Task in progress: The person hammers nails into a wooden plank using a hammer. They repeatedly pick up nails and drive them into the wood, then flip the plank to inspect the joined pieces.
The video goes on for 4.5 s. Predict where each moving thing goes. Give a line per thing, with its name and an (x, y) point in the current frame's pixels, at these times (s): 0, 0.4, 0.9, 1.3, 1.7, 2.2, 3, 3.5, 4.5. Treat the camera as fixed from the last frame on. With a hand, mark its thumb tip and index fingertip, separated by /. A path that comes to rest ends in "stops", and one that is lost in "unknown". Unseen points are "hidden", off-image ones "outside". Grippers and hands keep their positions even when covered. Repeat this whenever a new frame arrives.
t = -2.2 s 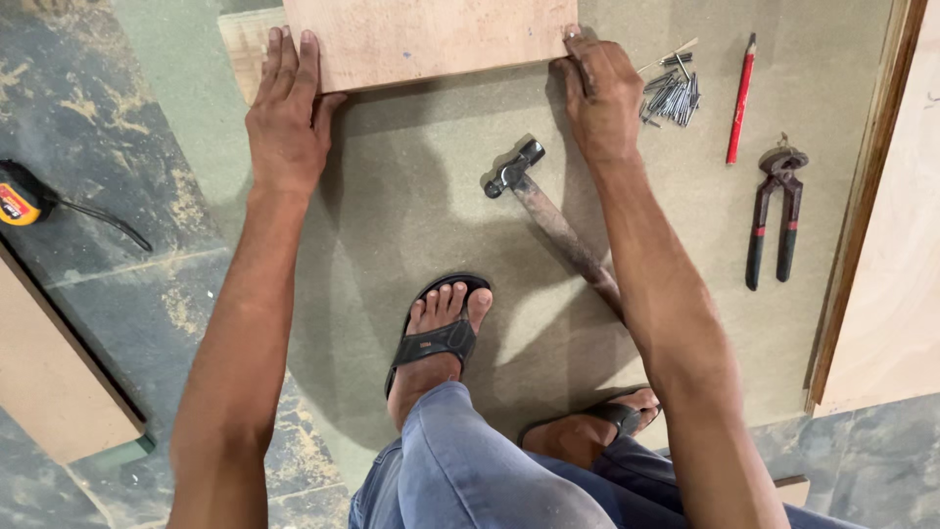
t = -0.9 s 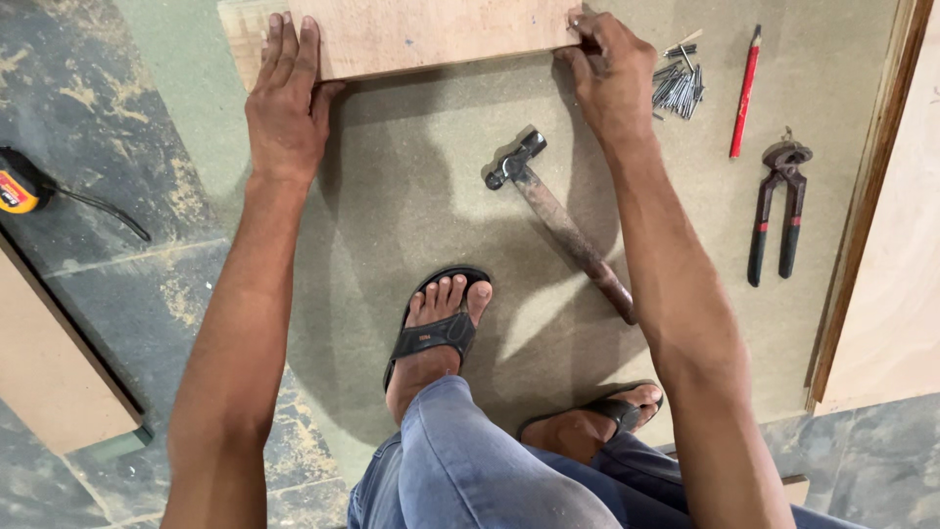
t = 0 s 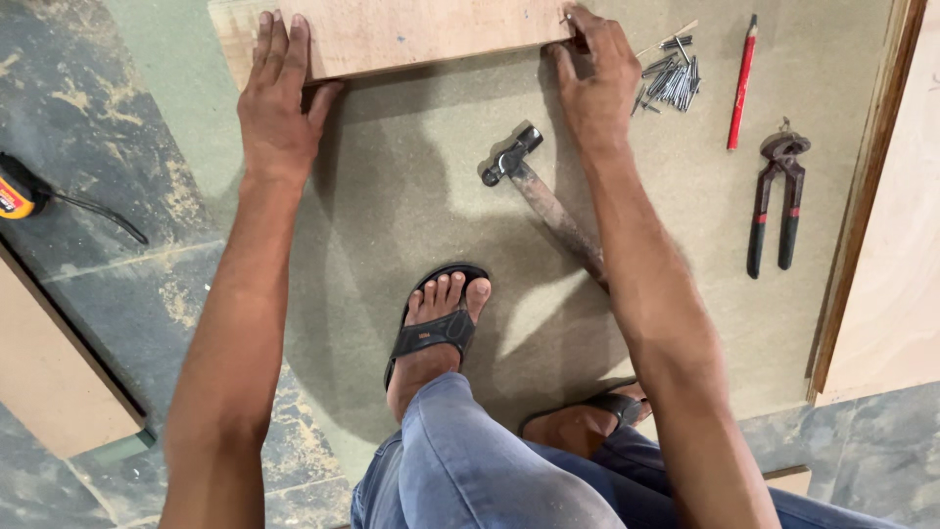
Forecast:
ball-peen hammer with wooden handle: (555, 217) (555, 217) (555, 217) (555, 217) (555, 217) (555, 217) (548, 205) (672, 139) outside
pale plywood plank: (429, 26) (428, 30) (429, 27) (422, 9) (434, 11) outside outside stops
left hand: (341, 84)/(303, 17) (337, 80)/(305, 13) (334, 78)/(304, 16) (516, 70)/(514, 8) (531, 54)/(528, 3) (532, 50)/outside (537, 51)/outside (537, 49)/outside (536, 51)/outside
right hand: (556, 46)/(569, 11) (561, 44)/(564, 24) (566, 42)/(570, 16) (558, 49)/(568, 20) (556, 42)/(568, 8) (551, 73)/(568, 23) (541, 249)/(565, 197) (645, 193)/(667, 148) (761, 256)/(740, 249)

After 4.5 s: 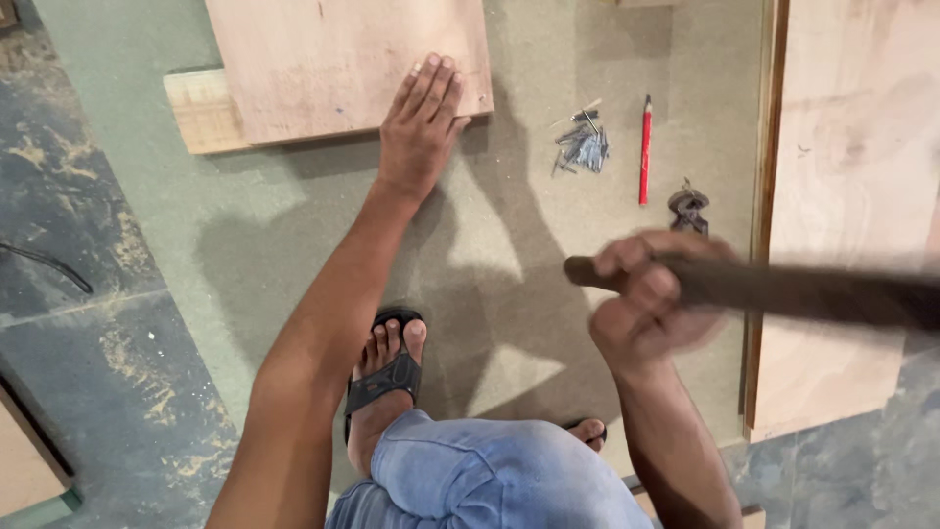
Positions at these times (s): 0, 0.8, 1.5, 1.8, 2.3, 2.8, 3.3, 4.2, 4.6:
ball-peen hammer with wooden handle: (801, 291) (566, 161) (534, 167) (640, 204) (538, 159) (589, 152) (574, 187) (532, 176) (544, 186)
left hand: (467, 123)/(461, 79) (473, 116)/(450, 75) (440, 119)/(450, 97) (437, 119)/(450, 100) (437, 117)/(451, 96) (443, 170)/(444, 144) (449, 167)/(443, 153) (453, 145)/(447, 131) unknown
right hand: (630, 266)/(618, 262) (556, 208)/(574, 197) (536, 206)/(557, 191) (573, 211)/(570, 216) (539, 211)/(562, 188) (554, 213)/(570, 197) (531, 224)/(542, 217) (525, 211)/(541, 198) (537, 234)/(557, 220)

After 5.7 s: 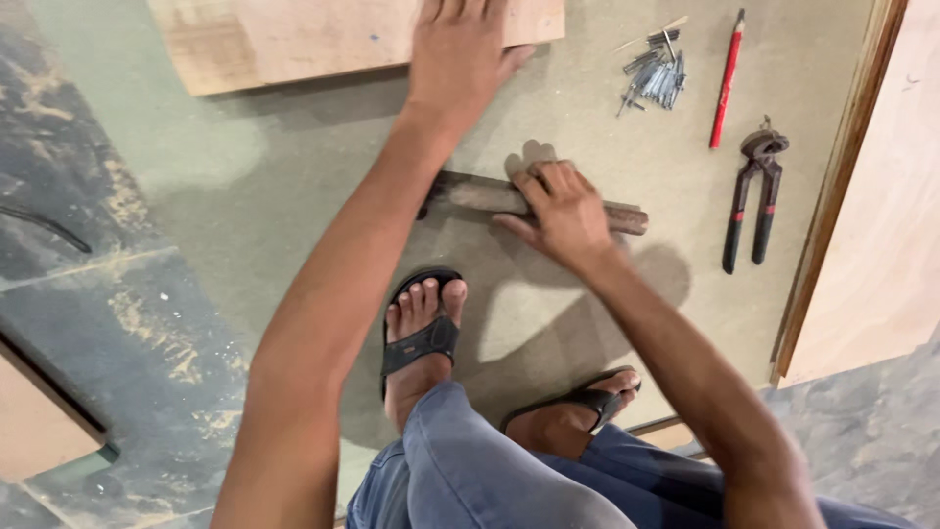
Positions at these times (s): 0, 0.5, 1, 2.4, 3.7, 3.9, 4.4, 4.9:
ball-peen hammer with wooden handle: (517, 200) (634, 138) (654, 116) (602, 229) (673, 111) (627, 169) (560, 266) (560, 266)
pale plywood plank: (382, 29) (382, 29) (382, 29) (382, 29) (382, 29) (382, 29) (382, 29) outside
right hand: (499, 221)/(520, 178) (587, 172)/(596, 133) (600, 167)/(609, 129) (572, 216)/(588, 184) (604, 154)/(613, 110) (588, 164)/(611, 129) (528, 141)/(545, 103) (537, 40)/outside

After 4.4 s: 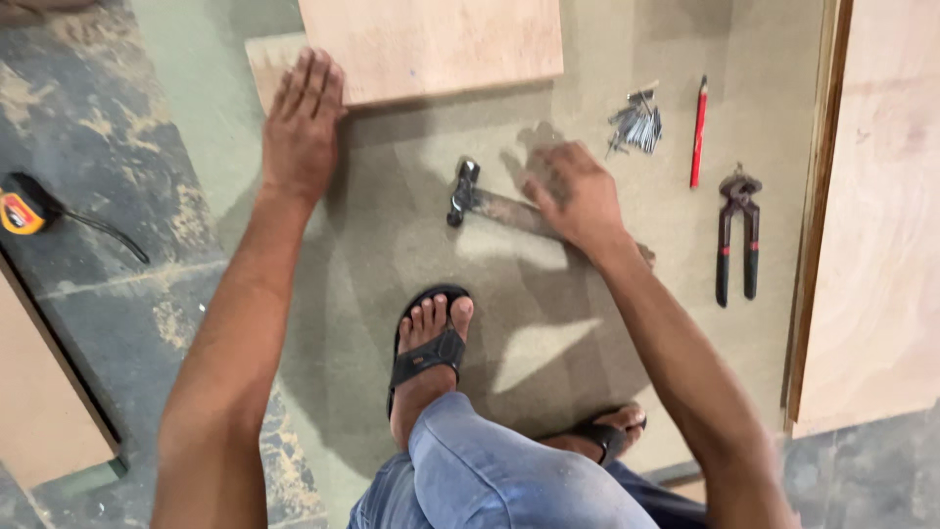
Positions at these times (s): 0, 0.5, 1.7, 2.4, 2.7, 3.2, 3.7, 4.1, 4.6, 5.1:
ball-peen hammer with wooden handle: (536, 220) (536, 220) (536, 220) (531, 223) (508, 218) (394, 132) (386, 125) (404, 144) (481, 203) (503, 227)
pale plywood plank: (435, 41) (430, 14) (429, 46) stops
small steel nail: hidden hidden (479, 158) (316, 86) (320, 79) (327, 92) (329, 98) (330, 111) stops
left hand: (337, 103)/(334, 67) (315, 104)/(327, 67) (475, 174)/(475, 151) (329, 92)/(326, 88) (332, 87)/(328, 83) (338, 98)/(329, 91) (336, 101)/(326, 96) (336, 103)/(325, 97) (334, 114)/(309, 83) (316, 120)/(300, 56)
right hand: (531, 177)/(545, 148) (538, 101)/(559, 58) (493, 167)/(492, 156) (533, 244)/(550, 204) (526, 231)/(535, 210) (444, 177)/(457, 153) (431, 174)/(451, 151) (435, 182)/(454, 162) (501, 228)/(515, 200) (543, 140)/(558, 111)

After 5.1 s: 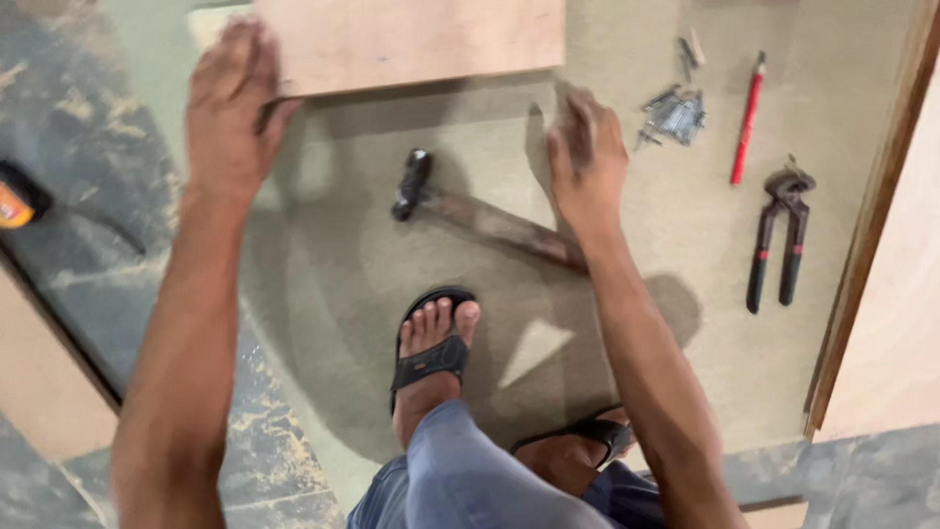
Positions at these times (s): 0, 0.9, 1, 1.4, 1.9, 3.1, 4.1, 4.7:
ball-peen hammer with wooden handle: (496, 223) (496, 223) (496, 223) (508, 239) (430, 154) (465, 119) (506, 192) (382, 116)
pale plywood plank: (414, 37) (432, 26) (427, 28) (414, 49) (380, 21) stops
left hand: (297, 109)/(270, 38) (274, 149)/(262, 71) (273, 148)/(258, 69) (308, 134)/(281, 49) (335, 111)/(313, 48) (319, 106)/(300, 53) (354, 228)/(341, 186) (352, 229)/(339, 186)
right hand: (551, 133)/(570, 100) (510, 80)/(543, 20) (512, 82)/(543, 26) (506, 266)/(527, 224) (450, 219)/(465, 189) (450, 203)/(463, 180) (397, 203)/(408, 179) (400, 181)/(416, 156)

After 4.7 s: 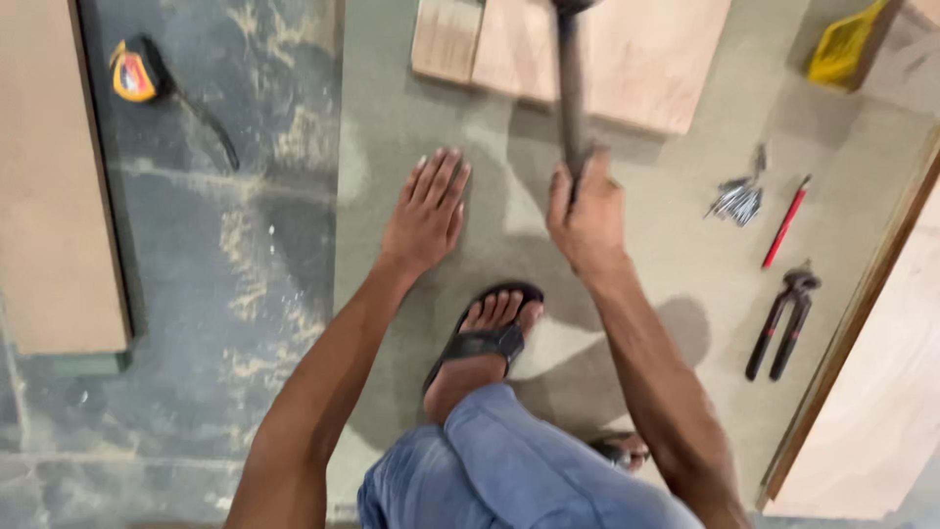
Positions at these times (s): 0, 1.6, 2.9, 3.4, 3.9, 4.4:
ball-peen hammer with wooden handle: (573, 110) (557, 142) (556, 226) (574, 229) (681, 251) (710, 208)
left hand: (455, 203)/(460, 161) (458, 80)/(458, 70) (474, 87)/(480, 52) unknown
right hand: (555, 170)/(576, 153) (563, 190)/(581, 161) (558, 246)/(591, 238) (581, 251)/(611, 242) (675, 282)/(707, 273) (710, 243)/(747, 227)

